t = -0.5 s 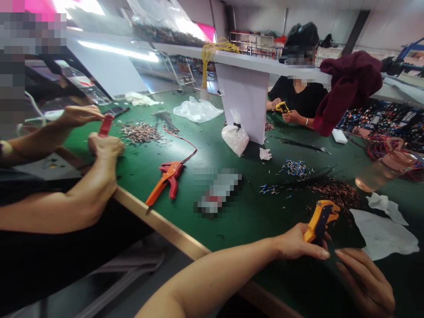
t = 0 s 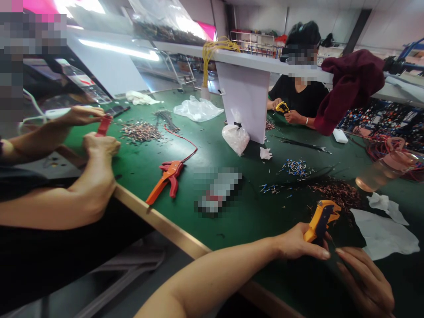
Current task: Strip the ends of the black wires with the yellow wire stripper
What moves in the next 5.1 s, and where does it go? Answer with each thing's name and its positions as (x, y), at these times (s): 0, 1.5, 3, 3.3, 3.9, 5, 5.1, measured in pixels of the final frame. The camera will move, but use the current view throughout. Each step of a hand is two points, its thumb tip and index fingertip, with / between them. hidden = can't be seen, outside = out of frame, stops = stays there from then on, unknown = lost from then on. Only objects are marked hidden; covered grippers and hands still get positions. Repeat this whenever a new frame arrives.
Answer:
yellow and navy wire stripper: (321, 222) (319, 219) (315, 219) (312, 213) (322, 230) stops
thin black wire: hidden (371, 271) (370, 280) (382, 277) (360, 239) stops
left hand: (334, 262)/(330, 245) (332, 256)/(329, 240) (335, 248)/(317, 247) (329, 243)/(319, 238) (327, 267)/(335, 257) (336, 264)/(322, 262) (333, 258)/(323, 256)
right hand: (342, 263)/(334, 255) (354, 257)/(344, 243) (351, 262)/(340, 250) (361, 262)/(350, 249) (376, 240)/(358, 239) (376, 237)/(357, 237) (376, 237)/(357, 235)

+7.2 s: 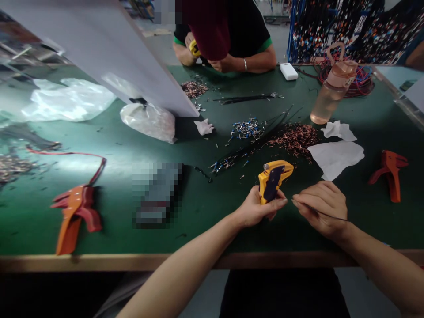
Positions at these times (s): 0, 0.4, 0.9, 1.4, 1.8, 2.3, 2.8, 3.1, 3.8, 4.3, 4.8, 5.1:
yellow and navy wire stripper: (272, 182) (260, 174) (253, 163) (260, 166) (258, 166) (255, 165) (254, 164) (255, 164) (255, 164) (255, 166) (248, 167) (215, 191)
thin black wire: (319, 212) (317, 182) hidden hidden hidden hidden hidden hidden hidden hidden hidden hidden
large flat white tissue: (335, 157) (335, 157) (335, 157) (335, 157) (334, 159) (330, 136) (393, 123) (384, 135) (358, 121) (334, 127) (336, 148) (281, 177)
small crumpled white tissue: (339, 131) (339, 131) (339, 131) (339, 131) (339, 131) (337, 129) (388, 109) (373, 122) (396, 131) stops
left hand: (290, 202)/(282, 203) (279, 197)/(281, 183) (272, 182)/(270, 171) (276, 186)/(274, 172) (274, 184)/(273, 169) (276, 186)/(270, 168) (273, 181)/(269, 166) (272, 182)/(269, 167) (270, 180)/(271, 168) (265, 183)/(274, 170) (254, 189)/(269, 176) (216, 230)/(245, 205)
right hand: (296, 202)/(288, 202) (300, 180)/(294, 184) (312, 220)/(300, 209) (371, 175)/(369, 163) (351, 160)/(339, 151) (334, 138)/(332, 140) (398, 122)/(388, 127) (389, 132)/(384, 124) (350, 121)/(349, 125) (334, 135)/(327, 134) (342, 156)/(333, 154) (299, 189)/(286, 185)

